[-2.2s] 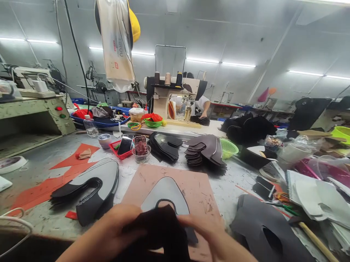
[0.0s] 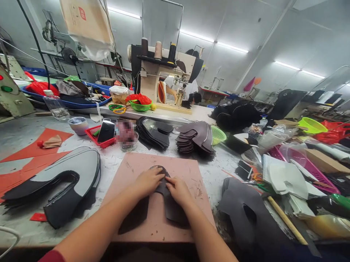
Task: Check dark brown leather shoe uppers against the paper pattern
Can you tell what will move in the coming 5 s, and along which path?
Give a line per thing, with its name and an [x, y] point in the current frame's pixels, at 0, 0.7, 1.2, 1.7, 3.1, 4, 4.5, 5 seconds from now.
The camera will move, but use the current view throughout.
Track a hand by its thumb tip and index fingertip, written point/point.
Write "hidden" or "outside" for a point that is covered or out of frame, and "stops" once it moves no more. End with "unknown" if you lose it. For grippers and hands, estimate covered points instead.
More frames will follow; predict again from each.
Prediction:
dark brown leather shoe upper: [161, 188] [172, 187] [174, 186] [153, 185] [159, 183] [191, 129] [198, 132] [198, 132]
grey and black U-shaped shoe piece: [79, 166] [79, 166] [79, 166] [79, 166] [79, 166] [79, 166] [69, 172] [127, 172]
left hand: [157, 183]/[162, 178] [170, 186]/[173, 175] [171, 210]/[172, 174] [156, 181]/[160, 174] [157, 209]/[155, 188] [70, 169]/[73, 165] [46, 168]/[52, 165] [104, 174]/[111, 163]
right hand: [168, 185]/[165, 178] [187, 217]/[183, 218] [190, 208]/[184, 203] [153, 197]/[159, 178] [168, 179]/[171, 171] [193, 139]/[202, 133] [230, 167]/[229, 162] [239, 199]/[237, 196]

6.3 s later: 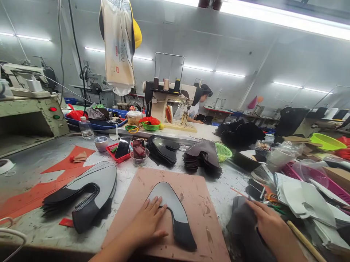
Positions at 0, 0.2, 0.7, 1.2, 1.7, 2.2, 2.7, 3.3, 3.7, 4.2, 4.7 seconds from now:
grey and black U-shaped shoe piece: [165, 197] [168, 197] [165, 186] hidden hidden hidden hidden hidden hidden hidden hidden
dark brown leather shoe upper: [246, 218] [218, 211] [168, 213] [164, 195] [164, 195] [166, 195] [180, 197] [181, 200] [173, 194] [162, 193] [155, 199]
left hand: [168, 231]/[167, 205] [174, 225]/[173, 191] [162, 213]/[164, 206] [155, 197]/[159, 192] [154, 197]/[158, 192] [160, 195]/[163, 194] [175, 200]/[179, 192] [178, 224]/[180, 192] [169, 192]/[173, 188] [158, 223]/[164, 204] [154, 220]/[155, 227]
right hand: [258, 213]/[242, 202] [231, 224]/[213, 216] [179, 213]/[175, 203] [173, 198]/[167, 192] [174, 198]/[168, 192] [174, 195]/[168, 191] [192, 230]/[189, 230] [195, 239]/[186, 228] [182, 208]/[173, 202] [164, 199]/[164, 187] [155, 192]/[153, 190]

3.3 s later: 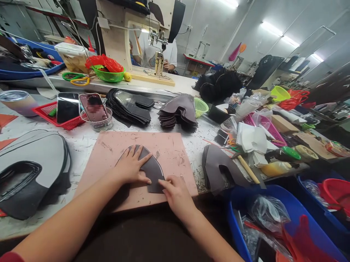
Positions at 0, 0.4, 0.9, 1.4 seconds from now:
dark brown leather shoe upper: [149, 165] [140, 162] [129, 161] [120, 170]
left hand: [150, 183]/[152, 155] [139, 158]/[144, 152] [128, 189]/[133, 171] [120, 190]/[124, 194]
right hand: [166, 191]/[158, 184] [152, 171]/[143, 167] [133, 165]/[132, 153] [120, 161]/[119, 159]

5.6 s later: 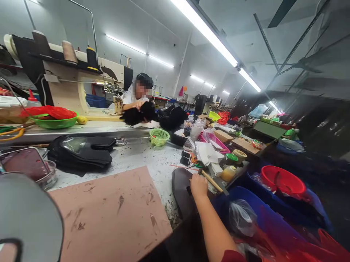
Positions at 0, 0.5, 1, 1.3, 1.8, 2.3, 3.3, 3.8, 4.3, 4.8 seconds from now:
grey and black U-shaped shoe piece: hidden [108, 208] [104, 213] [100, 217] [84, 213] hidden hidden hidden hidden hidden
dark brown leather shoe upper: [183, 182] [183, 182] [183, 181] [131, 236] [101, 227] [101, 225] [120, 222] [124, 217] [119, 218] [98, 225]
right hand: [192, 179]/[192, 176] [192, 180]/[194, 174] [191, 183]/[188, 181] [143, 237]/[139, 231] [118, 218]/[108, 215] [117, 218]/[108, 214] [130, 234]/[127, 228] [143, 243]/[140, 245] [132, 243]/[121, 250] [110, 213]/[98, 205]

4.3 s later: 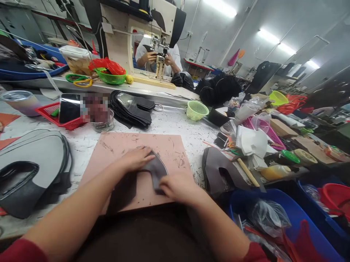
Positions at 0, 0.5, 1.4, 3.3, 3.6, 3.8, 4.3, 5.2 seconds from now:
dark brown leather shoe upper: [153, 164] [138, 164] [138, 165] [174, 116] stops
grey and black U-shaped shoe piece: [44, 154] [44, 154] [44, 154] [27, 159] [77, 151] [133, 160] [136, 161] [124, 154]
dark brown leather shoe upper: [218, 162] [218, 162] [218, 162] [218, 162] [218, 162] [214, 162] [209, 165] [135, 165]
left hand: [153, 161]/[154, 151] [140, 182]/[146, 164] [129, 190]/[133, 183] outside [50, 153]/[56, 134] [123, 164]/[123, 149] [147, 191]/[147, 166] [123, 169]/[127, 159]
right hand: [164, 185]/[155, 186] [147, 159]/[139, 150] [143, 157]/[140, 150] [190, 124]/[188, 121] [221, 160]/[219, 160] [221, 163]/[220, 162] [198, 169]/[195, 170] [150, 166]/[143, 162]

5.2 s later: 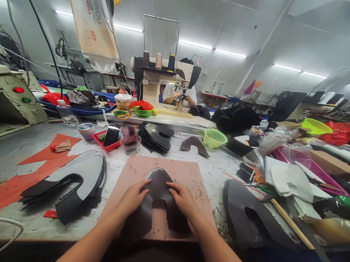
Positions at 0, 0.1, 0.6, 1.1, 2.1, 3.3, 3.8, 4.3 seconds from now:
dark brown leather shoe upper: [159, 186] [158, 185] [156, 183] [156, 183] [174, 188] [161, 186] [152, 183] [158, 186]
left hand: [147, 189]/[151, 179] [146, 186]/[151, 178] [145, 185]/[150, 178] [146, 184]/[150, 179] [171, 188]/[171, 175] [162, 178]/[165, 174] [147, 228]/[155, 204] [152, 190]/[158, 187]
right hand: [170, 189]/[164, 184] [168, 186]/[162, 181] [167, 187]/[161, 180] [167, 186]/[162, 180] [185, 215]/[182, 214] [168, 178]/[161, 168] [152, 187]/[154, 173] [170, 189]/[164, 178]

